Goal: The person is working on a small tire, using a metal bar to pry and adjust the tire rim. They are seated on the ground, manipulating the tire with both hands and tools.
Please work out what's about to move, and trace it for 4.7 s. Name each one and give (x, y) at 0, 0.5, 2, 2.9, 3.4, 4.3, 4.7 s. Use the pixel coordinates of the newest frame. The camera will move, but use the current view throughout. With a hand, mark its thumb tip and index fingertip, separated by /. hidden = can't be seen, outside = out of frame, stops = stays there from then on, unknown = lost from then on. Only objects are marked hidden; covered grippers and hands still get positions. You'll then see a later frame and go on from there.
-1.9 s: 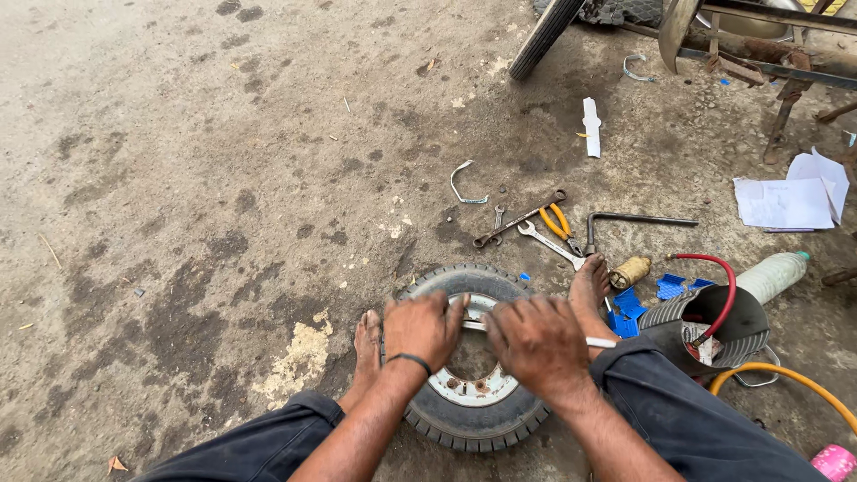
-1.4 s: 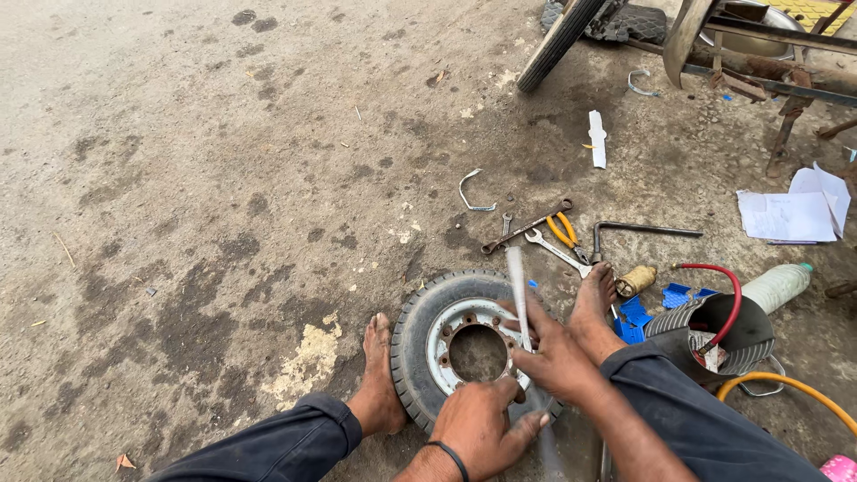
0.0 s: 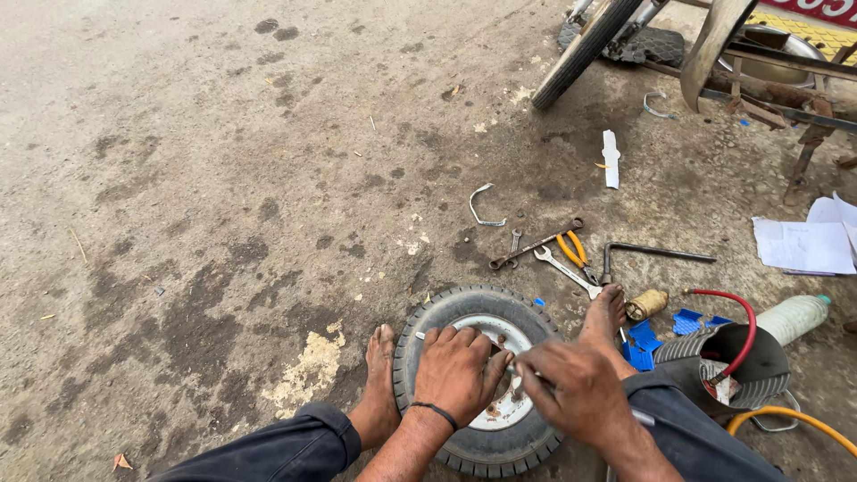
metal T-handle socket wrench: (522, 370) (533, 355) (508, 361) (536, 362) (561, 364) (570, 367) (574, 388)
left hand: (510, 353)/(486, 349) (518, 407)/(498, 394) (498, 362)/(495, 327) (532, 365)/(515, 342) (575, 410)/(539, 349) (561, 378)/(573, 365) (577, 391)/(573, 391)
right hand: (526, 367)/(527, 355) (522, 346)/(550, 319) (532, 395)/(506, 343) (537, 375)/(520, 349) (544, 342)/(572, 295) (529, 363)/(550, 337) (556, 359)/(583, 347)

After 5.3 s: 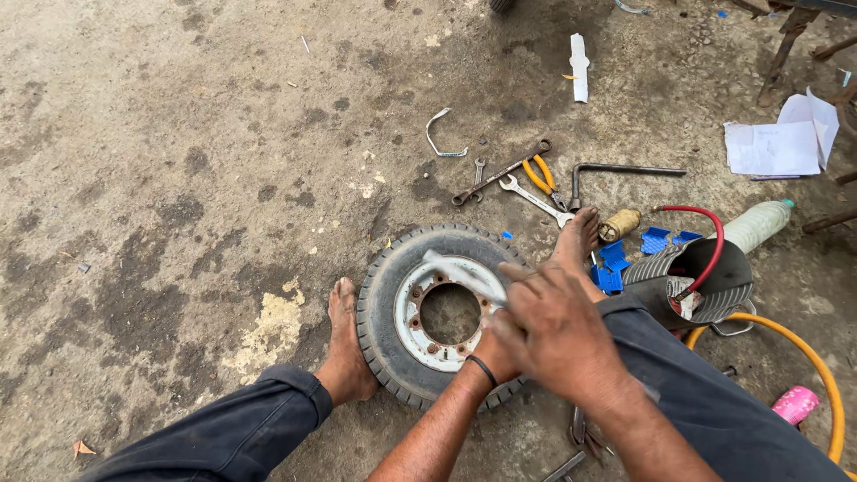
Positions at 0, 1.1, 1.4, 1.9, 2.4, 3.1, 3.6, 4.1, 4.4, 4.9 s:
metal T-handle socket wrench: (536, 319) (518, 338) (527, 318) (525, 335) (541, 329) (528, 328) (547, 316) (574, 306) (576, 304) (571, 309)
left hand: (546, 319)/(542, 328) (538, 318)/(526, 318) (551, 325)/(554, 310) (549, 331)/(542, 323) (537, 332)/(523, 328) (477, 352)/(477, 328) (481, 349)/(479, 331) (482, 334)/(484, 330) (478, 340)/(488, 331) (474, 344)/(479, 334)
right hand: (473, 321)/(501, 312) (499, 380)/(505, 364) (505, 344)/(522, 319) (501, 370)/(509, 353) (530, 353)/(553, 351) (519, 342)/(535, 332) (546, 338)/(557, 329) (573, 339)/(576, 325) (573, 337)/(576, 323) (566, 341)/(572, 324)

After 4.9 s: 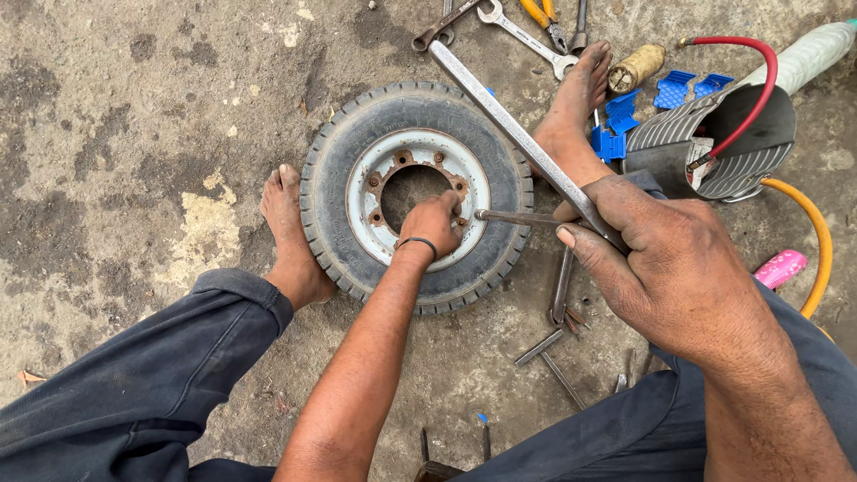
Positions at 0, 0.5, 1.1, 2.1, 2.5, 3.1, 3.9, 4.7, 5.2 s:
metal T-handle socket wrench: (576, 198) (568, 209) (569, 209) (572, 209) (592, 201) (575, 225) (512, 118) (457, 86) (474, 77)
left hand: (448, 223)/(453, 212) (451, 226)/(452, 214) (453, 227)/(451, 217) (479, 243)/(467, 241) (532, 290)/(523, 295) (555, 308)/(555, 304) (444, 200)/(436, 162) (431, 15)/(399, 31) (422, 108)/(397, 105)
right hand: (566, 242)/(575, 218) (557, 248)/(569, 226) (559, 246)/(578, 235) (566, 234)/(593, 226) (568, 230)/(598, 221) (552, 249)/(585, 235) (498, 150)/(528, 136) (504, 118)/(529, 75) (550, 30)/(592, 1)

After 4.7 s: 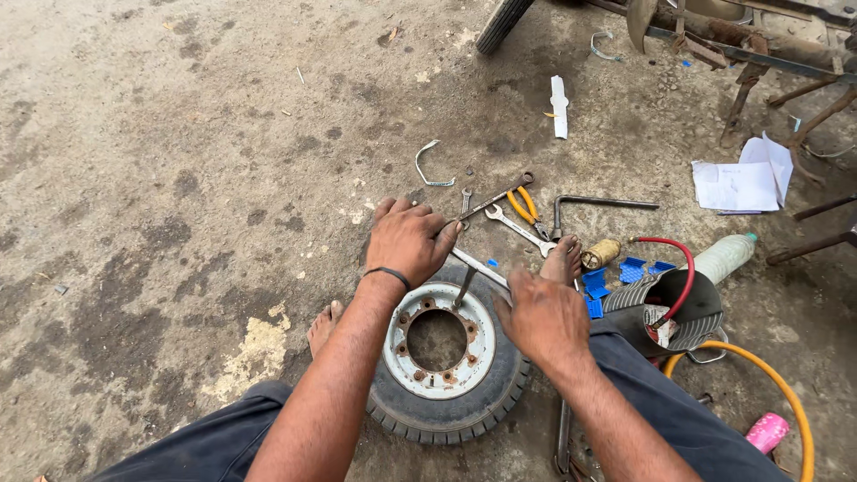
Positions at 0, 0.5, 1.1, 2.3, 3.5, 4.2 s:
metal T-handle socket wrench: (473, 264) (484, 260) (483, 285) (464, 260) (464, 255) (477, 269)
left hand: (460, 226)/(439, 232) (450, 276)/(433, 272) (458, 262)/(441, 243) (448, 277)/(432, 278) (451, 253)/(427, 271) (514, 260)/(494, 246)
right hand: (503, 286)/(519, 261) (530, 237)/(552, 226) (458, 250)/(466, 243) (534, 227)/(556, 207) (551, 155)/(551, 172) (493, 293)/(496, 274)

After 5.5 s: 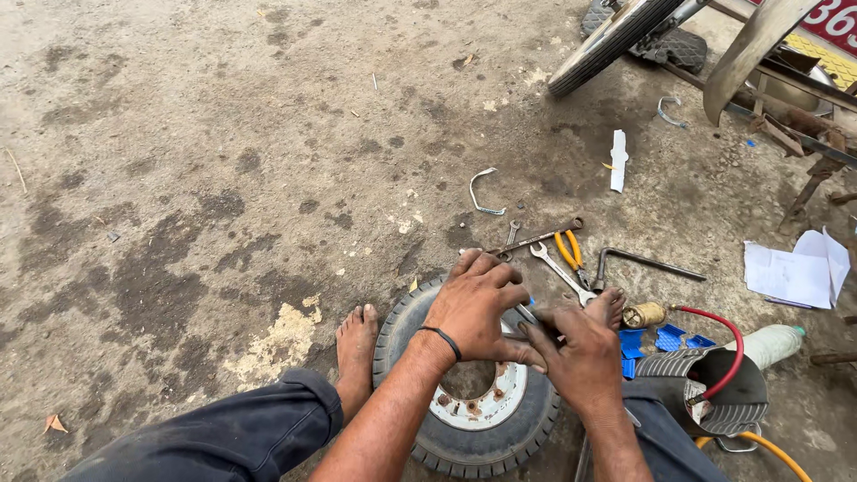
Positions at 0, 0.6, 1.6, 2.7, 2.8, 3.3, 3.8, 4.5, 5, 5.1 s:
metal T-handle socket wrench: (522, 311) (524, 303) (543, 302) (551, 309) (542, 326) (531, 303) (519, 293) (534, 320) (566, 334) (582, 362)
left hand: (541, 369)/(529, 290) (488, 321)/(485, 316) (520, 319)/(515, 309) (541, 343)/(530, 318) (558, 362)/(561, 328) (373, 372)/(374, 308) (540, 282)/(531, 301) (561, 309)/(544, 323) (590, 348)/(577, 352) (582, 335)/(569, 342)
right hand: (532, 325)/(541, 314) (558, 276)/(643, 272) (609, 248)/(647, 235) (596, 208)/(600, 210) (581, 204)/(585, 208) (403, 316)/(427, 315) (476, 412)/(515, 400) (456, 387)/(445, 371) (517, 305)/(550, 267) (469, 370)/(484, 307)

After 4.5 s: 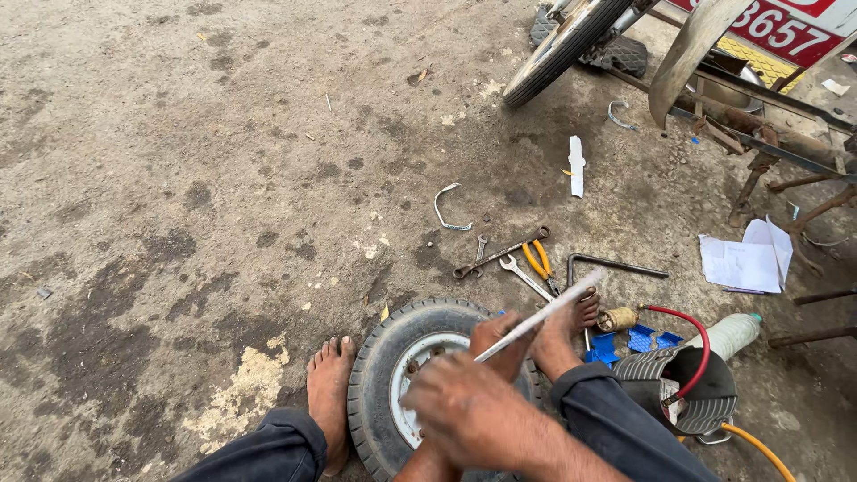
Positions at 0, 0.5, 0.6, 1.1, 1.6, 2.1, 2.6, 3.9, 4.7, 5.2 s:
metal T-handle socket wrench: (506, 341) (538, 354) (556, 382) (547, 385) (482, 326) (518, 359) (568, 355) (581, 364) (577, 363) (581, 347)
left hand: (532, 326)/(517, 341) (563, 363)/(551, 368) (555, 351)/(543, 358) (540, 371)/(543, 359) (502, 337)/(489, 354) (462, 373)/(459, 358) (466, 376)/(457, 366) (465, 371)/(453, 370) (465, 373)/(453, 370) (454, 367)/(451, 370)
right hand: (432, 425)/(420, 409) (487, 333)/(517, 288) (443, 409)/(453, 339) (437, 438)/(458, 407) (561, 374)/(595, 389) (512, 367)/(527, 362) (561, 366)/(569, 363) (573, 376)/(584, 367) (562, 373)/(576, 364) (567, 357)/(581, 352)

